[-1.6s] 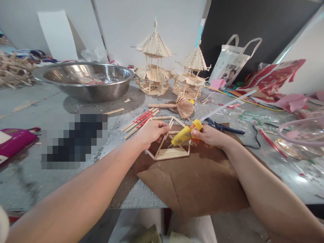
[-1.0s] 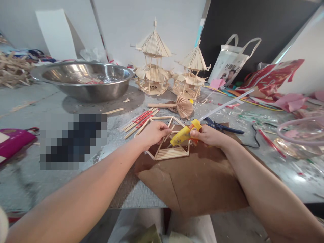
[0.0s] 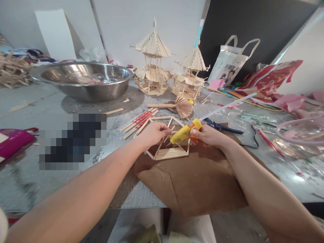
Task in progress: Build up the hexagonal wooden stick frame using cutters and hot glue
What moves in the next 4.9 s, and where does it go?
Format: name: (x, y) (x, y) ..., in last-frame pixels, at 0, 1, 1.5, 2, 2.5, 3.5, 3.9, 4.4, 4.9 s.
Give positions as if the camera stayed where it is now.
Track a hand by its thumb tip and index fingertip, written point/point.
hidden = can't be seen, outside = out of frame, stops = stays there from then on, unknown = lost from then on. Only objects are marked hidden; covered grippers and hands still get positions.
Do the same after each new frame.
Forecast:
yellow hot glue gun: (185, 132) (187, 133) (188, 133) (189, 132) (197, 128) (199, 123) stops
short wooden stick piece: (171, 133) (172, 136) (172, 136) (172, 138) (170, 139) (171, 145) stops
left hand: (172, 132)/(169, 136) (173, 132)/(170, 136) (173, 133)/(170, 136) (174, 134)/(170, 138) (173, 140)/(169, 142) (173, 147)/(170, 148) stops
right hand: (188, 131)/(190, 139) (190, 133)/(194, 140) (191, 132)/(196, 141) (191, 132)/(198, 141) (203, 126)/(204, 137) (206, 119)/(204, 133) stops

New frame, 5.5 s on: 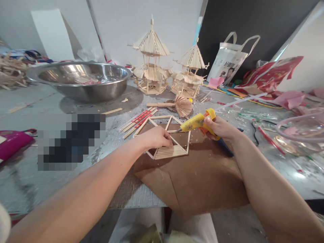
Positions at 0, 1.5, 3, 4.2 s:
yellow hot glue gun: (198, 121) (197, 121) (207, 107) (203, 110)
left hand: (172, 146)/(170, 148) (169, 147)/(170, 149) (169, 146)/(171, 147) (170, 125)/(167, 126)
right hand: (205, 118)/(202, 129) (204, 118)/(200, 130) (205, 108)/(206, 114) (201, 117)/(203, 120)

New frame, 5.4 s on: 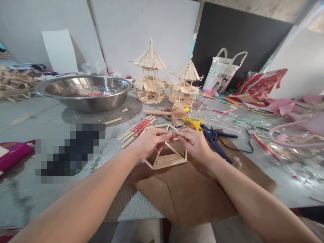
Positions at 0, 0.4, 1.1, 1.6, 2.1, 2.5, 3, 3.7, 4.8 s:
black smartphone: (72, 151) (72, 151) (72, 151) (72, 151) (72, 151) (72, 151) (78, 155) (101, 145) (93, 144)
bare wooden stick: (112, 121) (112, 121) hidden hidden hidden (129, 120) (124, 121) stops
left hand: (174, 137)/(176, 139) (174, 137)/(178, 137) (126, 126)/(124, 122) (116, 123)/(117, 124) (120, 123)/(121, 125) (124, 121)/(126, 118) (103, 139)/(95, 122) (116, 135)/(108, 123) (173, 146)/(171, 130)
right hand: (179, 138)/(172, 134) (181, 138)/(179, 142) (185, 135)/(183, 131) (184, 136)/(181, 134) (184, 136)/(181, 137) (184, 137)/(181, 137) stops

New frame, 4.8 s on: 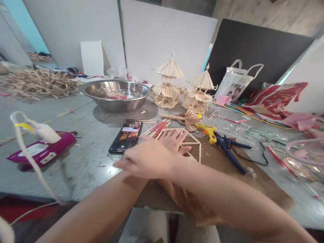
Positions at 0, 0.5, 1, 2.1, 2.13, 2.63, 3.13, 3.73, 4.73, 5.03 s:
left hand: (190, 148)/(188, 133) (191, 153)/(190, 133) (188, 149)/(186, 132) (187, 148)/(185, 132) (187, 148)/(185, 132) (188, 149)/(186, 132) (183, 144)/(186, 136) (185, 147)/(191, 138) stops

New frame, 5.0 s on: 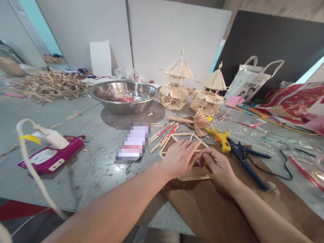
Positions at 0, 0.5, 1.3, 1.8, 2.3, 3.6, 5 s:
left hand: (200, 156)/(201, 143) (200, 157)/(200, 143) (199, 158)/(202, 146) (201, 160)/(204, 145) (191, 151)/(198, 150) (189, 150)/(197, 143) (170, 129)/(167, 130)
right hand: (203, 155)/(199, 157) (200, 159)/(194, 160) (200, 160)/(197, 165) (203, 155)/(202, 160) (210, 149)/(213, 159) (209, 147)/(208, 153) (226, 137)/(223, 137)

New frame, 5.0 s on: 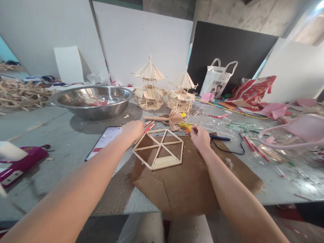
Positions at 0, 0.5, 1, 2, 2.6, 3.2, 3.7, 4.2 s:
red and clear chopstick wrapper: hidden hidden (139, 123) (172, 137) (168, 132) (134, 114) hidden hidden
pair of wooden chopsticks: hidden hidden (141, 122) (179, 134) (179, 130) (187, 123) (180, 125) (174, 129)
left hand: (143, 130)/(142, 131) (143, 135)/(143, 136) (134, 127)/(135, 129) (170, 140)/(166, 147) (160, 135)/(158, 139) (128, 123)/(130, 121) (138, 122)/(133, 118) (159, 135)/(157, 139)
right hand: (193, 130)/(191, 130) (191, 131)/(189, 130) (189, 130)/(187, 131) (180, 131)/(179, 134) (195, 123)/(193, 126) (207, 121)/(205, 123) (195, 123)/(195, 124) (191, 125)/(188, 126)

